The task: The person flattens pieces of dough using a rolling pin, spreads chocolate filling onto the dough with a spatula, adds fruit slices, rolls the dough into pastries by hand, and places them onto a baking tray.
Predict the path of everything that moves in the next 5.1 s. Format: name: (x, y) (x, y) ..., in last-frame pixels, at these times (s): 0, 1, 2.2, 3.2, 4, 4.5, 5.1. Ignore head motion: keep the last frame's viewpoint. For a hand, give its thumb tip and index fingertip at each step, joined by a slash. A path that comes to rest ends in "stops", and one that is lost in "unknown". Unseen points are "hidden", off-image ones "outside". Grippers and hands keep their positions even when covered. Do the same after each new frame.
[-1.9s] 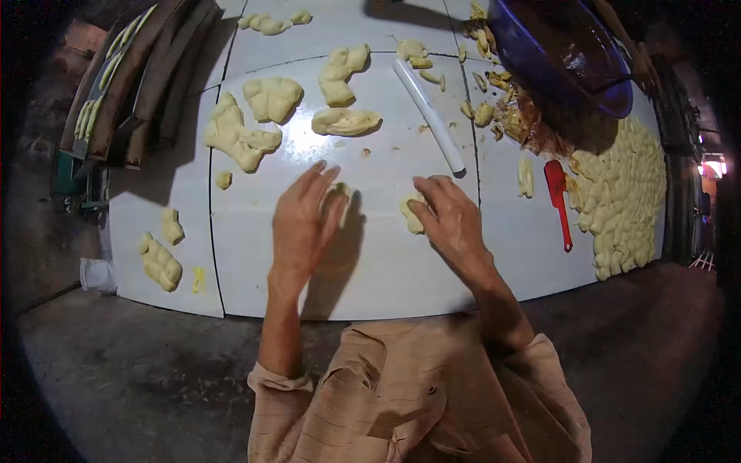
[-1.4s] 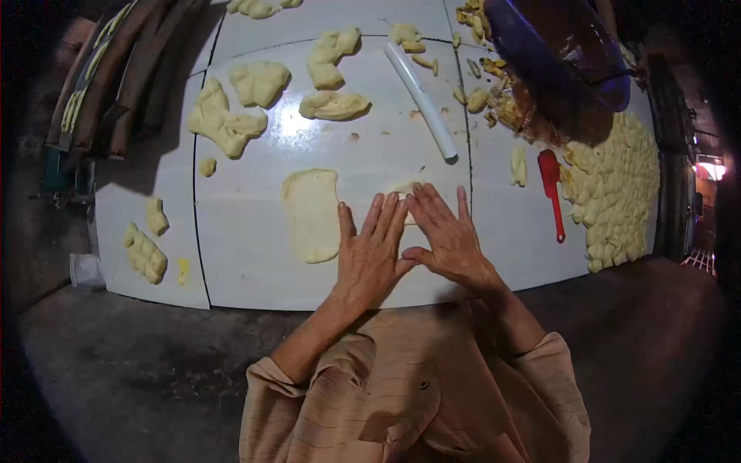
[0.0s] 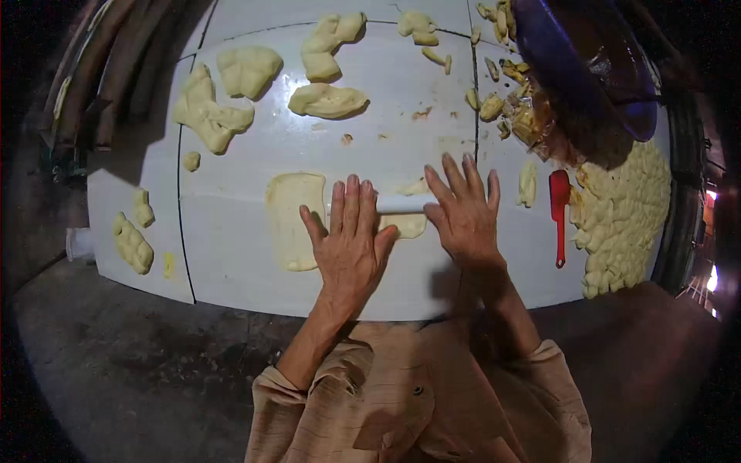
white rolling pin: (396, 205) (407, 248) (395, 158) (478, 154) stops
red spatula: (560, 210) (560, 210) (560, 210) (560, 210) (620, 162) (557, 68) (589, 87)
left hand: (395, 224)/(365, 182) (392, 253)/(373, 213) (335, 128)/(324, 94) (410, 208)/(372, 153) (402, 273)/(383, 235) (423, 275)/(403, 243) (410, 278)/(374, 247)
right hand: (426, 205)/(428, 170) (429, 249)/(424, 218) (431, 183)/(428, 154) (428, 208)/(441, 157) (616, 174)/(613, 163) (565, 71)/(562, 64) (587, 81)/(583, 87)

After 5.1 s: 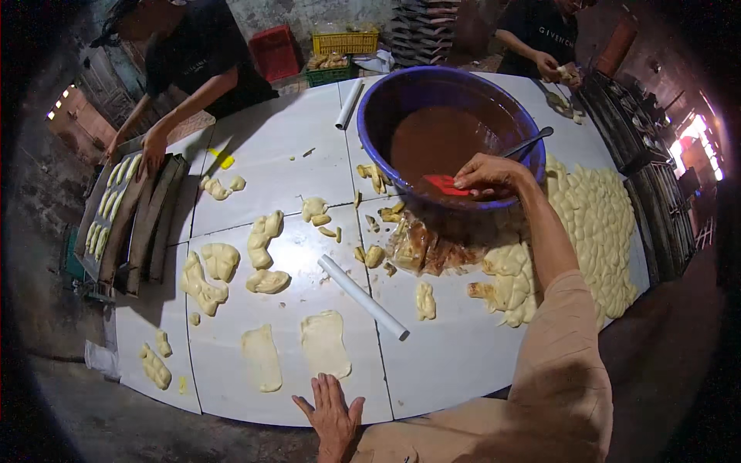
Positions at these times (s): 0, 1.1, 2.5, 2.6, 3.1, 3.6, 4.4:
red spatula: (457, 188) (345, 349) (454, 179) (445, 187) (457, 188) (379, 244) (266, 378)
left hand: (361, 395)/(328, 376) (369, 395)/(336, 368) (354, 393)/(333, 368) (353, 393)/(332, 368) (354, 392)/(334, 366) (359, 397)/(330, 366) (306, 398)/(282, 362)
right hand: (456, 182)/(460, 187) (359, 345)/(363, 336) (461, 175)/(464, 167) (452, 182)/(456, 174) (459, 185)/(465, 190) (403, 230)/(407, 231) (296, 374)/(304, 369)

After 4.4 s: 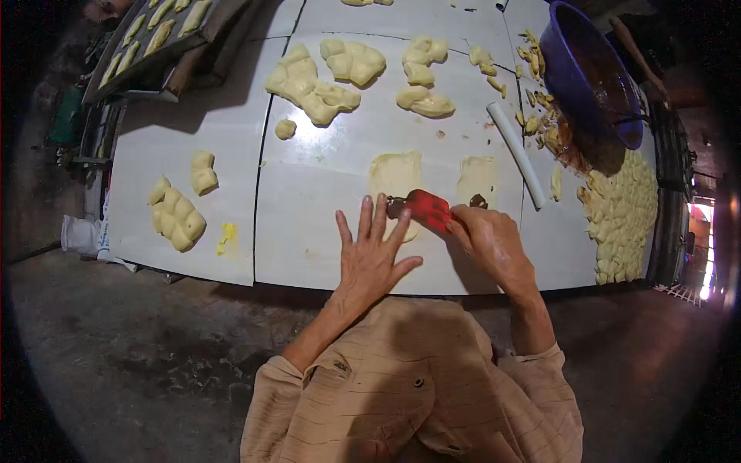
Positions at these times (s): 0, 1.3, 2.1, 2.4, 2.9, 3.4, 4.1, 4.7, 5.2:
red spatula: (442, 216) (614, 145) (570, 170) stops
yellow banana slice: hidden hidden hidden hidden hidden hidden (526, 100) (543, 104) (509, 171)
left hand: (417, 258)/(404, 207) (379, 261)/(377, 240) (381, 269)/(371, 247) (381, 271)/(369, 250) (382, 271)/(372, 249) (381, 268)/(373, 245) (380, 260)/(375, 238) (380, 258)/(374, 235) (407, 255)/(406, 234)
right hand: (456, 220)/(459, 215) (619, 155)/(620, 154) (529, 73)/(537, 69) (512, 66)/(517, 61) (533, 79)/(533, 75) (537, 68)/(534, 71) (524, 105)/(524, 99) (541, 97)/(535, 102) (511, 176)/(504, 164)

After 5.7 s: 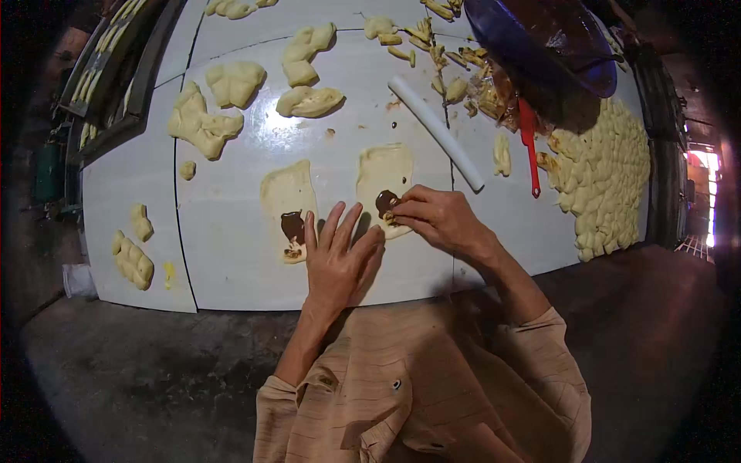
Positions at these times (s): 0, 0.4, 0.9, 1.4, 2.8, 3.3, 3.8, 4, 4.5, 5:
left hand: (375, 244)/(374, 226) (379, 240)/(372, 229) (385, 230)/(371, 204) (383, 221)/(379, 210) (354, 242)/(362, 230) (376, 235)/(376, 225) (360, 212)/(360, 196) (378, 217)/(375, 200) (372, 211)/(372, 193) (370, 204)/(371, 186)
right hand: (401, 218)/(398, 208) (406, 223)/(403, 204) (394, 214)/(391, 206) (425, 203)/(420, 207) (510, 266)/(510, 264) (418, 224)/(416, 218) (417, 198)/(410, 189) (408, 207)/(402, 192) (405, 203)/(400, 186) (403, 199)/(392, 185)

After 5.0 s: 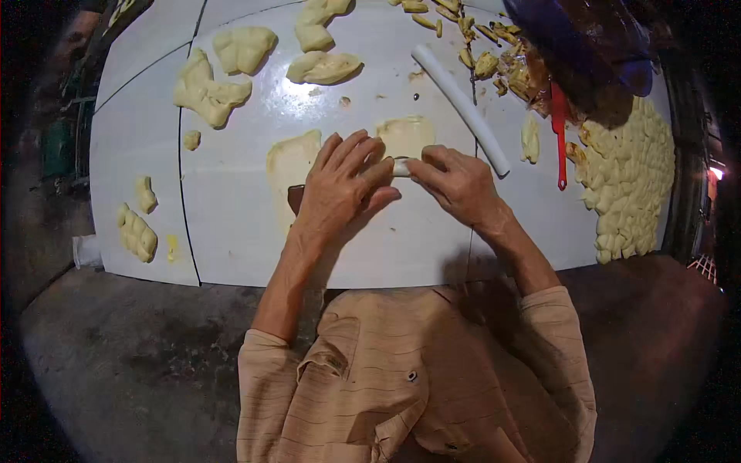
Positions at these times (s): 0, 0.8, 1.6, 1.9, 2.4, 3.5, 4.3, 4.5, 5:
piece of pale dough: (404, 150) (402, 137) (402, 125) (402, 116) (416, 145) (418, 169) stops
yellow banana slice: hidden hidden hidden hidden hidden (487, 43) (473, 104) (454, 99) (425, 114)
left hand: (386, 181)/(388, 161) (380, 160)/(383, 141) (380, 137)/(382, 117) (384, 128)/(386, 105) (383, 147)/(394, 134) (289, 239)/(281, 228) (283, 245)/(279, 233) (282, 236)/(276, 224) (286, 239)/(280, 227)
right hand: (421, 177)/(411, 162) (426, 158)/(424, 137) (424, 136)/(422, 112) (425, 129)/(416, 108) (431, 154)/(428, 138) (492, 42)/(493, 47) (478, 109)/(472, 103) (465, 109)/(460, 100) (443, 125)/(440, 119)

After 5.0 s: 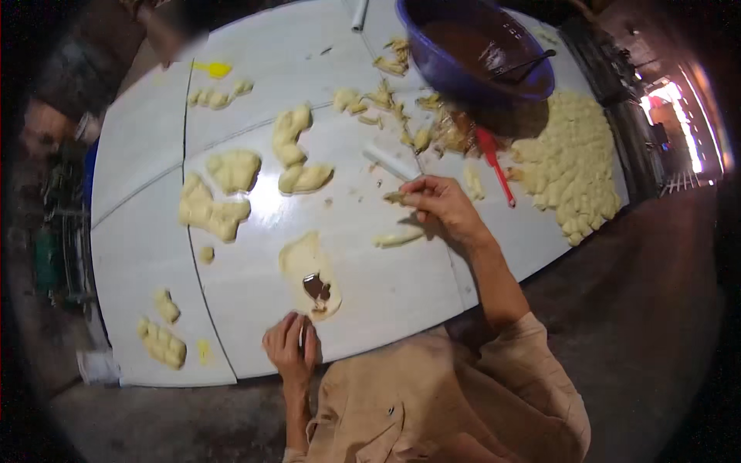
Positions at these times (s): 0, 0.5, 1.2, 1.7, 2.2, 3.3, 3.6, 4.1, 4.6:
yellow banana slice: (394, 197) (318, 295) (311, 316) (317, 314) (321, 318) (311, 298) stops
left hand: (310, 325)/(303, 316) (323, 320)/(310, 307) (330, 318)/(324, 303) (329, 315)/(327, 304) (333, 320)/(328, 309) (297, 377)/(296, 375) (285, 408)/(281, 407) (317, 339)/(309, 333) (313, 299)/(309, 296)
right hand: (409, 200)/(405, 196) (343, 288)/(341, 279) (347, 312)/(339, 307) (346, 312)/(338, 306) (351, 316)/(341, 310) (339, 290)/(338, 283) (344, 287)/(340, 281) (408, 311)/(406, 298) (355, 286)/(350, 277)

